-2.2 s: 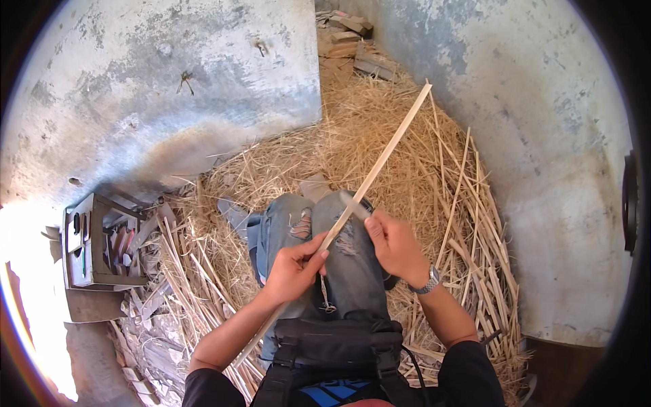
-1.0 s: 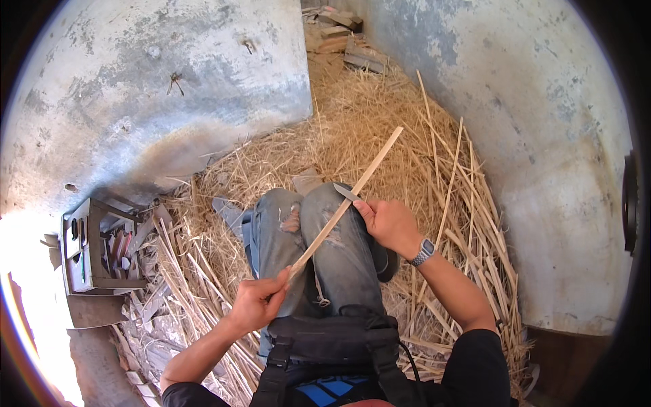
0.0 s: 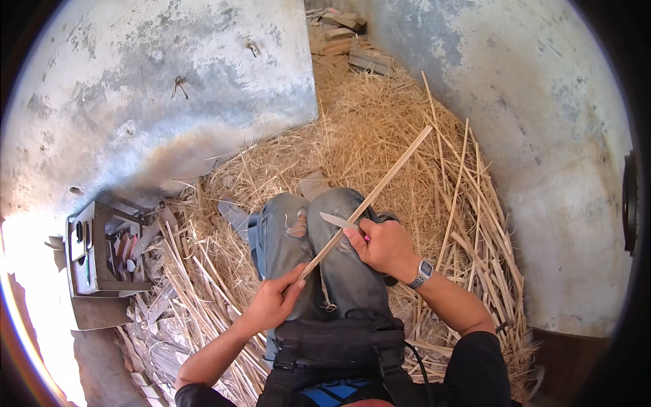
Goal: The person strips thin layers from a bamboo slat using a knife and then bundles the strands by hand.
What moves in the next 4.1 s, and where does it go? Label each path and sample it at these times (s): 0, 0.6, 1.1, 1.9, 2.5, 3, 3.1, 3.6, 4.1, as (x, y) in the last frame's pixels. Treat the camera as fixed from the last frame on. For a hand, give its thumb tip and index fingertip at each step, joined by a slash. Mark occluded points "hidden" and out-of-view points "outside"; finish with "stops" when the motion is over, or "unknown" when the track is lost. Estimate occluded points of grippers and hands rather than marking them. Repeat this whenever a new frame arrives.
bamboo slat: (340, 234) (329, 255) (329, 248) (323, 252) (327, 248) (321, 261) (318, 265) (336, 240) (316, 265)
knife with pink handle: (348, 226) (437, 175) (360, 229) (442, 171) (369, 204) (419, 168) (434, 163) (350, 228) (421, 174)
left hand: (300, 286)/(303, 270) (260, 314)/(264, 301) (280, 299)/(290, 291) (264, 306)/(274, 299) (312, 276)/(316, 258) (300, 288)/(303, 272) (295, 292)/(298, 277) (327, 263)/(331, 252) (292, 295)/(298, 286)
right hand: (347, 232)/(367, 239) (438, 168)/(441, 193) (363, 226)/(376, 238) (444, 171)/(434, 193) (368, 207)/(372, 217) (415, 172)/(421, 193) (428, 165)/(430, 187) (350, 234)/(371, 241) (419, 170)/(417, 186)

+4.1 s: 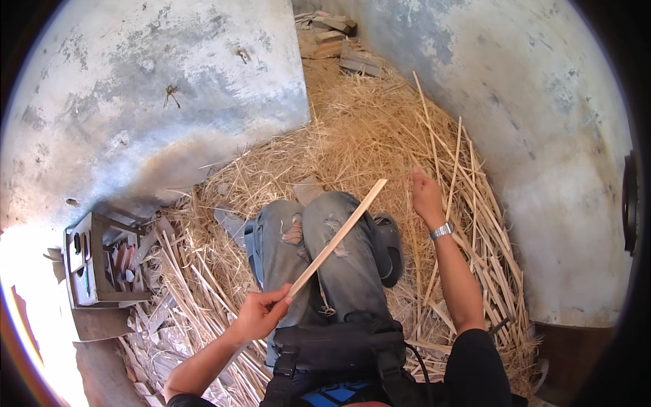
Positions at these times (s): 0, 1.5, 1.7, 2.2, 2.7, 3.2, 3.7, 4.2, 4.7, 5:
bamboo slat: (313, 268) (319, 255) (321, 255) (322, 259) (323, 252) (316, 261) (317, 261) (303, 270) (308, 263) (311, 260)
knife with pink handle: (416, 173) (348, 230) (382, 184) (410, 161) (350, 220) (379, 182) (351, 236) (407, 167) (392, 191) (384, 179)
left hand: (291, 299)/(297, 289) (306, 274)/(321, 264) (306, 273)/(322, 264) (309, 277)/(324, 267) (315, 277)/(320, 260) (305, 285)/(312, 269) (300, 292)/(302, 276) (279, 306)/(282, 291) (286, 297)/(290, 282) (307, 279)/(306, 256)
right hand: (413, 170)/(412, 185) (360, 222)/(374, 232) (375, 198)/(388, 214) (408, 167)/(415, 191) (353, 220)/(371, 229) (378, 189)/(380, 192) (355, 236)/(373, 243) (405, 171)/(406, 189) (370, 201)/(372, 197) (361, 193)/(359, 193)

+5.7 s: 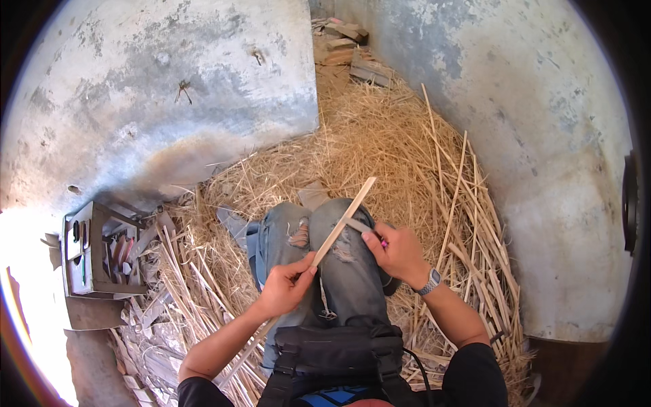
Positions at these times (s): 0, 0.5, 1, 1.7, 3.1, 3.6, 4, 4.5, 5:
bamboo slat: (319, 256) (318, 256) (319, 271) (308, 276) (326, 240) (343, 231) (334, 239) (342, 228) (339, 234)
knife with pink handle: (365, 230) (369, 214) (393, 195) (412, 183) (422, 187) (375, 208) (423, 165) (371, 193) (384, 196)
left hand: (314, 271)/(316, 258) (311, 276)/(311, 262) (311, 286)/(316, 271) (299, 297)/(304, 282) (266, 284)/(266, 281) (294, 271)/(292, 268) stops
right hand: (365, 235)/(378, 242) (371, 223)/(384, 232) (397, 202)/(394, 218) (408, 185)/(409, 194) (401, 183)/(406, 192) (366, 221)/(373, 224) (423, 175)/(427, 156) (386, 206)/(378, 197) (392, 202)/(388, 186)

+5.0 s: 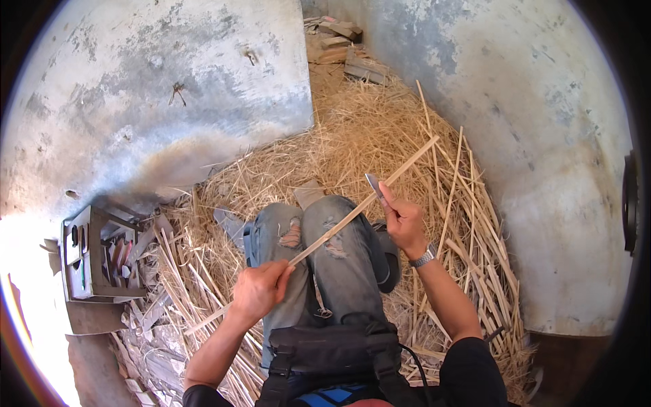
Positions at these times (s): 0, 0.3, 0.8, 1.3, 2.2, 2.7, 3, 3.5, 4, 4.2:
bamboo slat: (335, 230) (343, 218) (344, 224) (339, 225) (338, 229) (337, 227) (338, 230) (339, 226) (341, 225) (329, 237)
knife with pink handle: (378, 191) (352, 214) (412, 159) (362, 199) (354, 222) (410, 166) (417, 149) (350, 218) (356, 209) (400, 168)
left hand: (290, 270)/(286, 266) (297, 269)/(294, 268) (294, 271)/(292, 265) (297, 274)/(295, 263) (306, 268)/(304, 253) (305, 263)/(303, 251) (309, 266)/(305, 255) (314, 261)/(307, 254) (305, 269)/(300, 262) (281, 287)/(277, 277)
right hand: (387, 197)/(382, 181) (368, 222)/(361, 204) (411, 170)/(411, 153) (374, 209)/(367, 191) (342, 236)/(356, 239) (411, 172)/(409, 183) (419, 154)/(417, 167) (356, 221)/(362, 229) (364, 211)/(371, 224) (400, 177)/(401, 192)

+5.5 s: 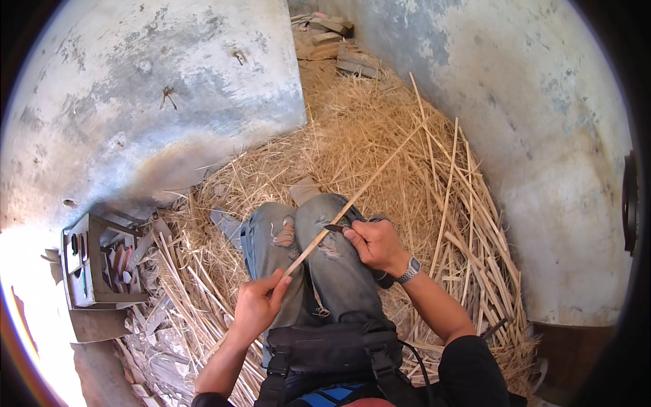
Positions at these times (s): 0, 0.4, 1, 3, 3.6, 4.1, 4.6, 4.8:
bamboo slat: (324, 233) (325, 236) (327, 235) (293, 265) (293, 266) (299, 263) (297, 269) (304, 264)
knife with pink handle: (341, 229) (409, 156) (412, 153) (351, 222) (355, 201) (399, 163) (371, 186) (364, 187)
left hand: (286, 280)/(281, 275) (282, 284)/(276, 274) (289, 280)/(282, 272) (224, 334)/(219, 340) (228, 334)/(222, 339) (230, 334)/(225, 339) (268, 302)/(272, 286) (285, 293)/(291, 272)
right hand: (350, 229)/(360, 236) (411, 165)/(405, 177) (399, 168)/(398, 179) (354, 226)/(368, 231) (358, 208)/(373, 213) (394, 169)/(398, 181) (357, 194)/(356, 187) (365, 199)/(367, 196)

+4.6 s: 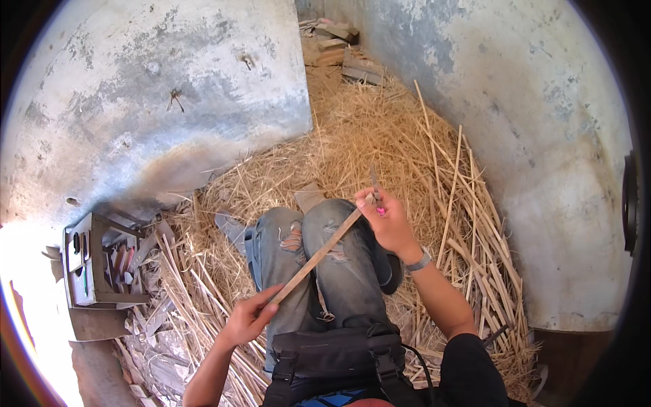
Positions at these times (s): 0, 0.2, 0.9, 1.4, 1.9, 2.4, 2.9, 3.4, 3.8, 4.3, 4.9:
knife with pink handle: (376, 192) (370, 194) (354, 217) (371, 188) (371, 198) (374, 193) (368, 201) (388, 193) (391, 186) (373, 194) (394, 195)
left hand: (272, 307)/(276, 291) (289, 298)/(295, 277) (285, 304)/(299, 290) (283, 301)/(298, 291) (285, 301)/(301, 295) (290, 307)/(292, 289) (291, 307)/(295, 289) (286, 302)/(298, 290) (283, 298)/(300, 293) stops
right hand: (362, 200)/(361, 193) (370, 205)/(372, 202) (356, 225)/(367, 231) (368, 204)/(376, 210) (366, 212)/(377, 221) (371, 204)/(381, 213) (367, 210)/(376, 217) (374, 197)/(378, 205) (376, 189)/(371, 202) (369, 206)/(383, 220) (381, 197)/(381, 198)

